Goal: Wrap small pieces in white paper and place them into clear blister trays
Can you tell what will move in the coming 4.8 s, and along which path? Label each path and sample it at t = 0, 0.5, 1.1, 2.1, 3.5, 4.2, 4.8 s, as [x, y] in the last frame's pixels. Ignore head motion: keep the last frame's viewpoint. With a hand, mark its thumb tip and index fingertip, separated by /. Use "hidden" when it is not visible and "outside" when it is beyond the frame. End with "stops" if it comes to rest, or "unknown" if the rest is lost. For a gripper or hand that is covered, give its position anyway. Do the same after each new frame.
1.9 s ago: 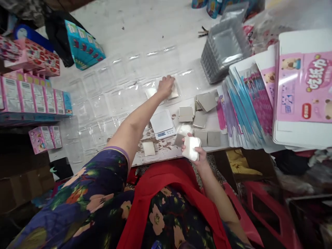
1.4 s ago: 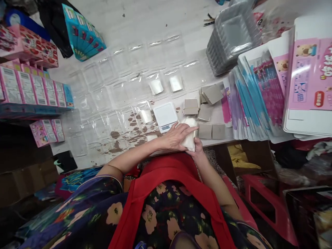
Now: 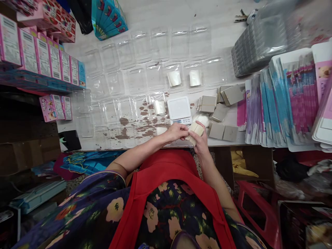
thick stack of white paper sheets: [196, 131] [196, 128] [198, 131] [193, 139] [194, 136] [201, 136] [196, 140]
small bundle of white paper sheets: hidden [191, 127] [182, 110] stops
left hand: [190, 134]/[189, 135] [189, 130]/[187, 129] [177, 106]/[179, 105] [188, 143]/[187, 144] [188, 131]/[187, 130] [177, 105]/[177, 107] [187, 134]/[189, 128]
right hand: [190, 132]/[197, 122] [189, 132]/[196, 121] [190, 133]/[196, 124] [186, 139]/[190, 129] [188, 138]/[194, 128] [200, 137]/[200, 126] [197, 140]/[194, 131]

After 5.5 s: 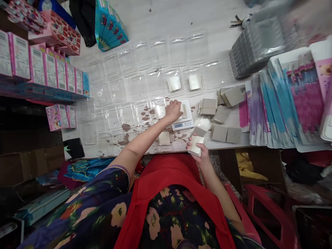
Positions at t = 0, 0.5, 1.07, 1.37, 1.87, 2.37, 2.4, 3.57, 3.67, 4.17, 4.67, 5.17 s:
thick stack of white paper sheets: [196, 145] [203, 150] [200, 153] [194, 146] [189, 139] [187, 135] [187, 135] [188, 133] [191, 132] [204, 141] [195, 143] [195, 141]
small bundle of white paper sheets: [182, 111] [182, 113] [182, 115] [155, 86] [157, 83] stops
small bundle of white paper sheets: hidden hidden hidden hidden hidden hidden hidden [181, 134] [183, 130] [181, 111] stops
right hand: [197, 144]/[195, 135] [202, 149]/[202, 140] [200, 150]/[202, 141] [194, 145]/[195, 136] [189, 138]/[190, 130] [179, 133]/[186, 127] [178, 134]/[186, 127] [183, 137]/[187, 126] [186, 135]/[190, 125] [198, 140]/[201, 131] [188, 142]/[191, 134] [188, 140]/[191, 132]

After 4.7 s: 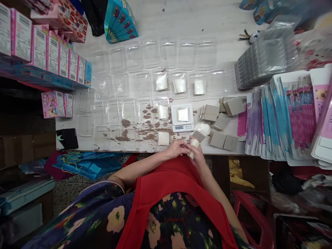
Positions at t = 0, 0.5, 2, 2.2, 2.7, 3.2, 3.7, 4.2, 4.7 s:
thick stack of white paper sheets: [194, 146] [194, 145] [201, 150] [200, 149] [199, 149] [196, 140] [194, 140] [195, 146] [213, 137]
left hand: [191, 152]/[189, 150] [189, 148]/[188, 150] [181, 113]/[184, 107] [182, 119]/[183, 116] [181, 119]/[182, 120] [179, 118]/[180, 120] [187, 143]/[188, 144] [194, 157]/[195, 145] [142, 79]/[153, 79]
right hand: [188, 145]/[191, 137] [188, 143]/[191, 135] [199, 146]/[201, 140] [197, 145]/[199, 140] [198, 145]/[199, 140] [195, 137]/[196, 131] [197, 134]/[190, 128] [194, 144]/[191, 139] [216, 137]/[216, 125]

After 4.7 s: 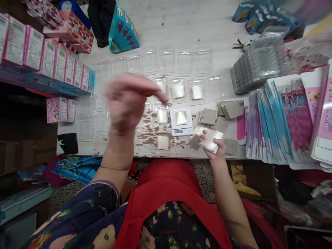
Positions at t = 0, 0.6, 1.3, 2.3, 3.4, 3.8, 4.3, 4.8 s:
thick stack of white paper sheets: [211, 140] [200, 152] [193, 150] [180, 140] [191, 137] [193, 135] [200, 144] [192, 147]
small bundle of white paper sheets: [181, 118] [182, 119] [153, 120] [145, 116] stops
small bundle of white paper sheets: hidden hidden hidden hidden [184, 138] [181, 131] [182, 118] [182, 118]
left hand: [138, 83]/[150, 84] [180, 119]/[180, 113] [153, 119]/[153, 119] [175, 144]/[174, 144] [183, 136]/[181, 138] [180, 127]/[181, 126] [178, 114]/[177, 108] [191, 153]/[190, 153]
right hand: [214, 140]/[214, 128] [201, 151]/[200, 143] [192, 147]/[192, 139] [173, 138]/[181, 131] [186, 138]/[190, 130] [188, 138]/[192, 129] [196, 143]/[197, 135] [187, 146]/[189, 139]

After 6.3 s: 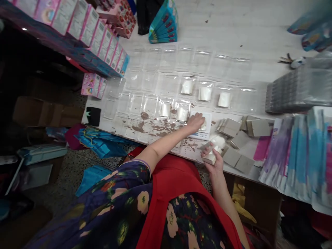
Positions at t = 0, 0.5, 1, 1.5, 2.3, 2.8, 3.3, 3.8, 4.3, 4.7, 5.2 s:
thick stack of white paper sheets: [210, 154] [195, 148] [189, 146] [193, 143] [202, 149] [203, 150] [204, 149] [211, 150] [216, 173] [214, 168] [210, 164]
small bundle of white paper sheets: [201, 124] [157, 135] [157, 138] [158, 135] stops
small bundle of white paper sheets: hidden hidden hidden hidden [195, 144] [196, 146] [197, 144] [198, 136] [201, 122] stops
left hand: [200, 121]/[203, 121] [153, 136]/[157, 136] [158, 134]/[163, 130] [187, 150]/[186, 148] [192, 146]/[190, 147] [194, 147]/[192, 149] [195, 145]/[193, 146] [197, 130]/[198, 131] [200, 117]/[200, 118] [190, 115]/[191, 114] [186, 119]/[187, 119]
right hand: [212, 149]/[212, 144] [196, 146]/[195, 140] [188, 143]/[189, 137] [185, 143]/[193, 137] [198, 145]/[201, 137] [199, 145]/[202, 137] [199, 147]/[204, 137] [206, 147]/[211, 139] [215, 168]/[220, 162] [210, 164]/[215, 157] [207, 161]/[211, 154]

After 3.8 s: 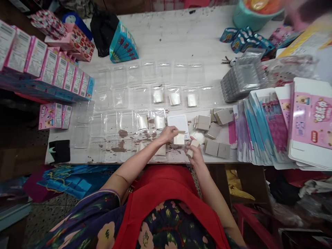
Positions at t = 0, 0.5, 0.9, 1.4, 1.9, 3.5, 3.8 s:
thick stack of white paper sheets: [193, 147] [205, 167] [201, 163] [197, 161] [199, 161] [190, 159] [189, 160]
small bundle of white paper sheets: [179, 138] [180, 124] stops
left hand: [177, 133]/[178, 133] [177, 120]/[178, 121] [167, 121]/[168, 120] [165, 126]/[166, 125] [178, 130]/[179, 128] [188, 171]/[188, 157] [187, 171]/[189, 159]
right hand: [188, 147]/[191, 137] [202, 163]/[206, 156] [197, 161]/[199, 153] [193, 159]/[195, 151] [197, 158]/[199, 151] unknown

